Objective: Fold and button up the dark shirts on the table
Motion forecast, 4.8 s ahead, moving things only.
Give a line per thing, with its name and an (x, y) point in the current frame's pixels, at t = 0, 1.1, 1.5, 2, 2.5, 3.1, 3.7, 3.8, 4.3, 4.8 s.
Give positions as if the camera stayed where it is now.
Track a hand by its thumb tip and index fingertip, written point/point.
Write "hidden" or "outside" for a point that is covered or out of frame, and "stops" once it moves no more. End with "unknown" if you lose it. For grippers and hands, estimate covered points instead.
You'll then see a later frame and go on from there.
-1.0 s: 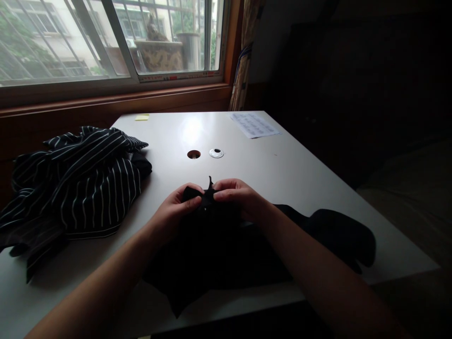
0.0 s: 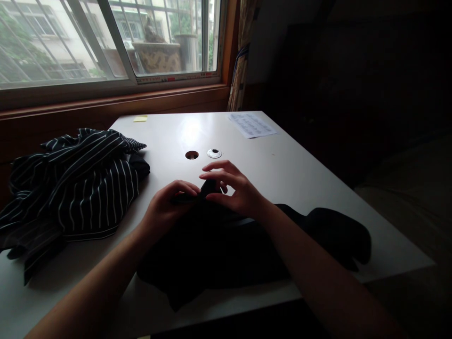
left hand: (198, 204)/(195, 198) (199, 207)/(203, 200) (197, 204)/(203, 200) (200, 209)/(201, 208) (203, 220)/(204, 219) (198, 215)/(198, 215) (196, 200)/(197, 201) (196, 200)/(197, 201) (196, 203)/(199, 202) (199, 200)/(197, 202)
right hand: (209, 199)/(203, 180) (208, 193)/(207, 194) (207, 193)/(206, 193) (203, 200)/(204, 197) (202, 200)/(199, 202) (207, 194)/(202, 194) (204, 206)/(201, 202) (203, 206)/(199, 203) (207, 204)/(198, 205) (207, 201)/(198, 202)

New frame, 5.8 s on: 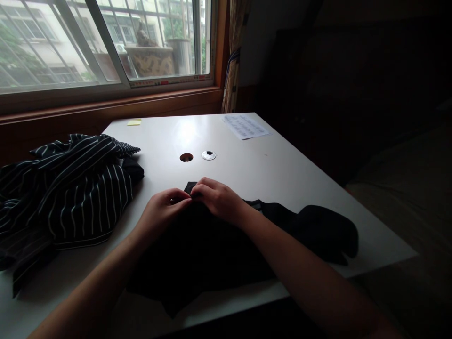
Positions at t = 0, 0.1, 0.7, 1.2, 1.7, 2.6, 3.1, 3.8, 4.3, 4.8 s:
left hand: (194, 202)/(192, 202) (194, 201)/(193, 201) (192, 201)/(192, 198) (186, 197)/(188, 193) (176, 186)/(174, 181) (198, 214)/(201, 212) (194, 204)/(194, 205) (196, 206)/(195, 207) (197, 210)/(196, 211) (195, 209)/(196, 203)
right hand: (197, 197)/(190, 196) (198, 197)/(190, 194) (198, 202)/(195, 201) (202, 197)/(201, 199) (218, 176)/(217, 175) (221, 176)/(219, 174) (217, 201)/(204, 199) (207, 209)/(205, 210) (210, 206)/(206, 207) (206, 200)/(198, 200)

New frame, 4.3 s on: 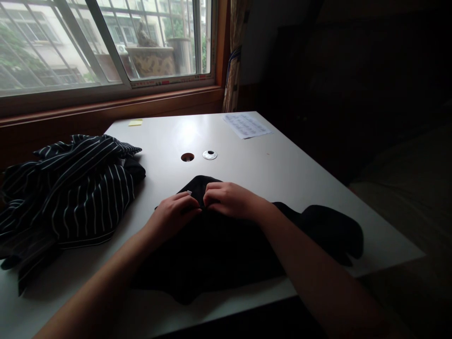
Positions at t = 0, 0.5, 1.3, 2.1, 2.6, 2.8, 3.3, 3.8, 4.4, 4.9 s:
black button-up shirt: (216, 244) (216, 244) (217, 245) (219, 242) (214, 237) (213, 228) stops
left hand: (198, 209)/(197, 211) (197, 209)/(197, 202) (191, 203)/(192, 202) (194, 212)/(192, 209) (181, 207)/(181, 199) (168, 198)/(168, 193) (169, 208)/(164, 210) (168, 201)/(169, 200) (171, 197)/(180, 185) (179, 204)/(182, 200)
right hand: (212, 205)/(208, 207) (207, 199)/(200, 200) (206, 201)/(203, 202) (223, 180)/(224, 177) (218, 180)/(217, 167) (230, 167)/(230, 155) (226, 164)/(219, 161) (215, 181)/(204, 166) (211, 191)/(198, 175) (210, 202)/(208, 196)

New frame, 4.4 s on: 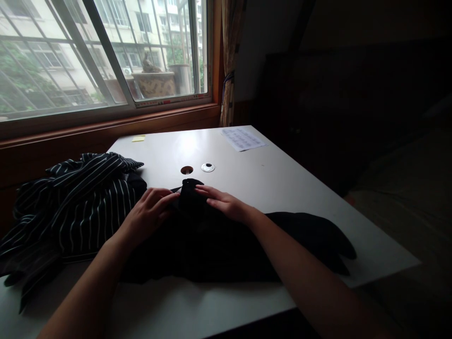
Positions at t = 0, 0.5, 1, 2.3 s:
left hand: (171, 209)/(179, 198) (178, 216)/(181, 212) (175, 216)/(186, 203) (183, 219)/(190, 218)
right hand: (208, 202)/(196, 188) (208, 214)/(206, 208) (211, 217)/(211, 214) (217, 214)/(215, 213)

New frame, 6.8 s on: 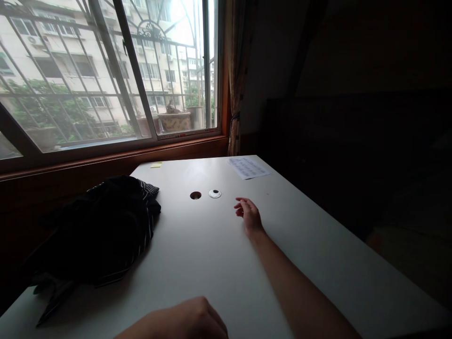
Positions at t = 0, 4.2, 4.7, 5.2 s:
right hand: (242, 201)/(237, 200) (229, 211)/(224, 210) stops

